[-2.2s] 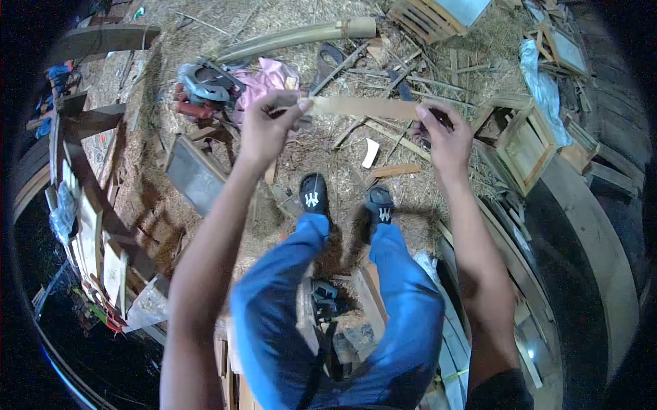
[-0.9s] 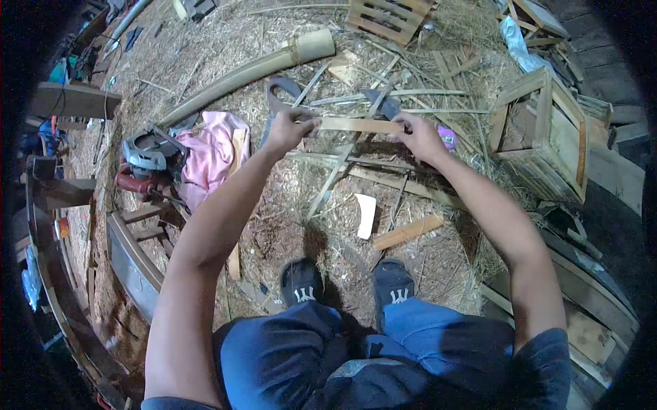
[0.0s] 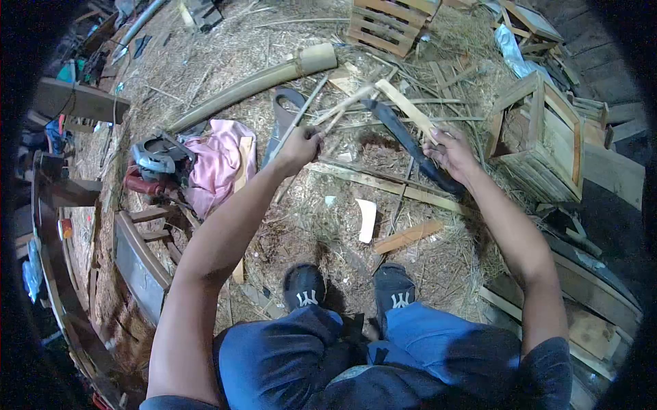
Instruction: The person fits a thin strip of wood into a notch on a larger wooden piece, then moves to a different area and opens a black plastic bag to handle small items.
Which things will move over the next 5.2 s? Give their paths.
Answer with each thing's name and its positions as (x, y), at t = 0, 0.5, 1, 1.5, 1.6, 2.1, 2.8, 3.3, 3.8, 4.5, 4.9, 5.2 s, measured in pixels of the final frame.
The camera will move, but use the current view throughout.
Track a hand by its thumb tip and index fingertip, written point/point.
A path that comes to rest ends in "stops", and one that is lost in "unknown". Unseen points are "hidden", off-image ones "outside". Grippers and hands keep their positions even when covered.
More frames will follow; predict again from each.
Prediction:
short flat wooden slat: (408, 109) (383, 145) (380, 141) (378, 143) (381, 142) (379, 145) (355, 154) (342, 161) stops
long thin bamboo strip: (315, 124) (279, 99) (286, 115) (287, 119) (291, 121) (302, 122) (247, 133) (236, 144) (245, 142) (257, 149) (263, 147) (263, 148)
left hand: (326, 131)/(324, 138) (293, 108)/(298, 107) (293, 109)/(295, 112) (293, 110)/(294, 115) (293, 110)/(294, 114) (298, 102)/(297, 107) (254, 123)/(257, 123) (237, 133)/(233, 136) (248, 129)/(241, 133) (264, 136)/(256, 140) (272, 134)/(264, 138) (274, 136)/(262, 138)
right hand: (434, 126)/(432, 128) (413, 137)/(410, 133) (407, 116)/(403, 117) (401, 114)/(400, 112) (402, 115)/(407, 108) (394, 125)/(397, 112) (354, 166)/(349, 162) (340, 163)/(339, 159) (337, 173)/(340, 165) (337, 171)/(342, 170) (336, 169)/(340, 167) (335, 169)/(337, 167)

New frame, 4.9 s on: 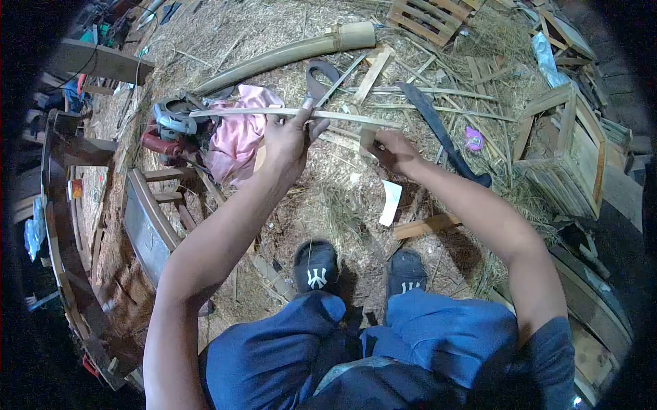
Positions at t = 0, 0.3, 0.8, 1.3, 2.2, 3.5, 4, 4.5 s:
long thin bamboo strip: (297, 112) (296, 113) (301, 113) (302, 114) (304, 120) stops
left hand: (308, 100)/(297, 104) (309, 103)/(295, 104) (313, 102)/(302, 106) (315, 103)/(305, 106) (313, 107)/(305, 112) (318, 110)/(307, 111) stops
right hand: (366, 146)/(370, 145) (364, 146)/(366, 145) (361, 146)/(369, 142) (364, 148)/(367, 142) (364, 145)/(363, 138) (363, 145)/(363, 138) (365, 145)/(360, 135) (412, 94)/(404, 84)

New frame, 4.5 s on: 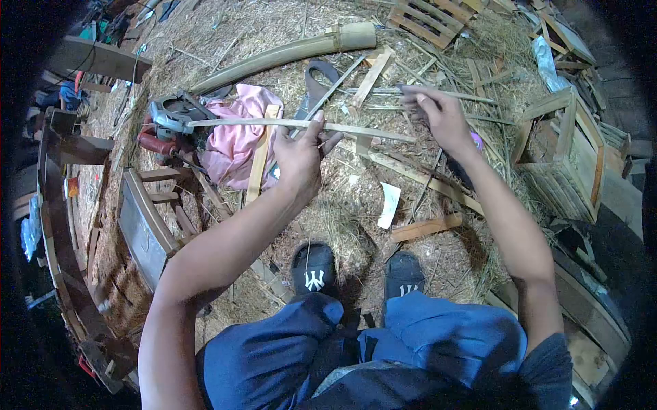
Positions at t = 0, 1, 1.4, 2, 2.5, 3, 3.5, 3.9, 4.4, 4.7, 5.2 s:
long thin bamboo strip: (303, 124) (280, 124) (280, 119) (272, 114) (283, 114) (293, 118) (305, 122) stops
left hand: (319, 113)/(305, 116) (344, 131)/(331, 118) (346, 129)/(348, 122) (344, 129)/(346, 123) (343, 130)/(343, 122) (342, 132)/(342, 123) (350, 131)/(342, 122) stops
right hand: (413, 97)/(405, 86) (376, 132)/(372, 125) (380, 132)/(379, 122) (378, 135)/(378, 125) (375, 138)/(373, 127) (378, 144)/(376, 130) (368, 155)/(377, 124) (375, 153)/(379, 137) (383, 157)/(379, 138) (374, 156)/(375, 137) (400, 134)/(388, 126)

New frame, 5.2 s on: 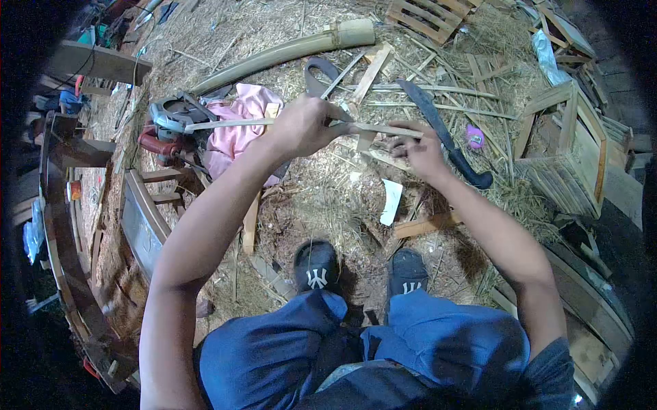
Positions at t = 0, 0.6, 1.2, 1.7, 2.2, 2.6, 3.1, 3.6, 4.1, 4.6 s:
long thin bamboo strip: (305, 122) (307, 121) (307, 122) (307, 127) (304, 130) stops
left hand: (350, 129)/(345, 120) (354, 129)/(348, 121) (354, 132)/(348, 122) (355, 133)/(338, 131) (351, 132)/(336, 132) (351, 134)/(340, 135) (353, 135)/(340, 135) (354, 136)/(331, 142) (353, 131)/(321, 140) (354, 130)/(319, 141)
right hand: (400, 129)/(388, 122) (382, 112)/(385, 112) (369, 125)/(378, 129) (370, 122)/(375, 133) (372, 134)/(378, 137) stops

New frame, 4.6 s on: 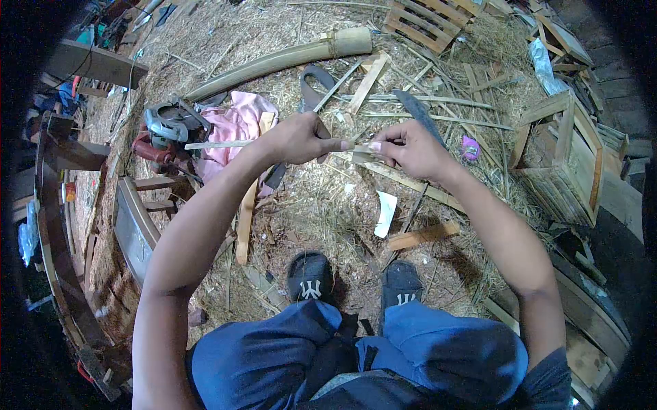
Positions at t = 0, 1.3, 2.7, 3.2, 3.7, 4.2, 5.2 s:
short flat wooden slat: (362, 158) (363, 158) (317, 48) (356, 9) (378, 41) (398, 31) (433, 36)
long thin bamboo strip: (302, 145) (304, 146) (162, 25) outside outside outside outside
left hand: (350, 143)/(314, 153) (349, 148)/(310, 157) (211, 6)/(191, 15) outside outside outside outside
right hand: (371, 146)/(375, 153) (372, 148)/(374, 151) (331, 1)/outside outside outside outside outside

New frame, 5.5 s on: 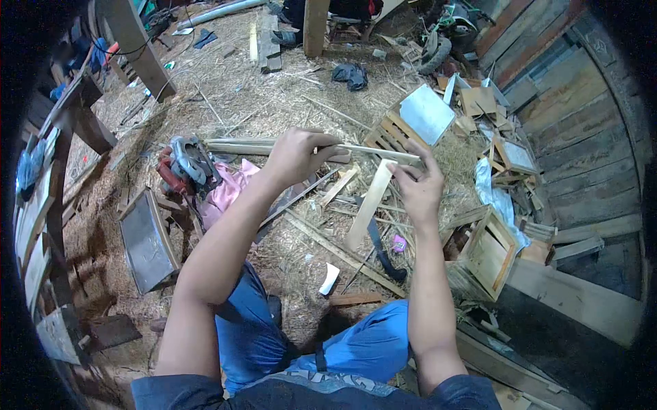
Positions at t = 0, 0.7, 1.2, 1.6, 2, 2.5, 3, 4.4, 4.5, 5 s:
short flat wooden slat: (371, 204) (387, 194) (384, 205) (380, 205) (379, 207) (369, 206) (363, 192) (368, 175) (364, 173) (360, 203)
long thin bamboo strip: (316, 145) (319, 146) (321, 151) (317, 153) (315, 155) (312, 150) (311, 144) (304, 162) (303, 158) (302, 157)
left hand: (336, 148)/(337, 139) (345, 148)/(351, 135) (347, 156)/(356, 143) (346, 155)/(354, 142) (344, 156)/(351, 143) (348, 155)/(347, 146) (343, 155)/(343, 146) (342, 166)/(344, 157) (336, 163)/(341, 154) (339, 157)/(351, 146)
right hand: (388, 163)/(404, 141) (388, 164)/(389, 157) (382, 165)/(381, 161) (381, 164)/(380, 160) (380, 164)/(377, 162) (377, 165)/(376, 161) (372, 165)/(367, 161) (371, 165)/(367, 157) (363, 168)/(364, 157) (363, 170)/(364, 166)

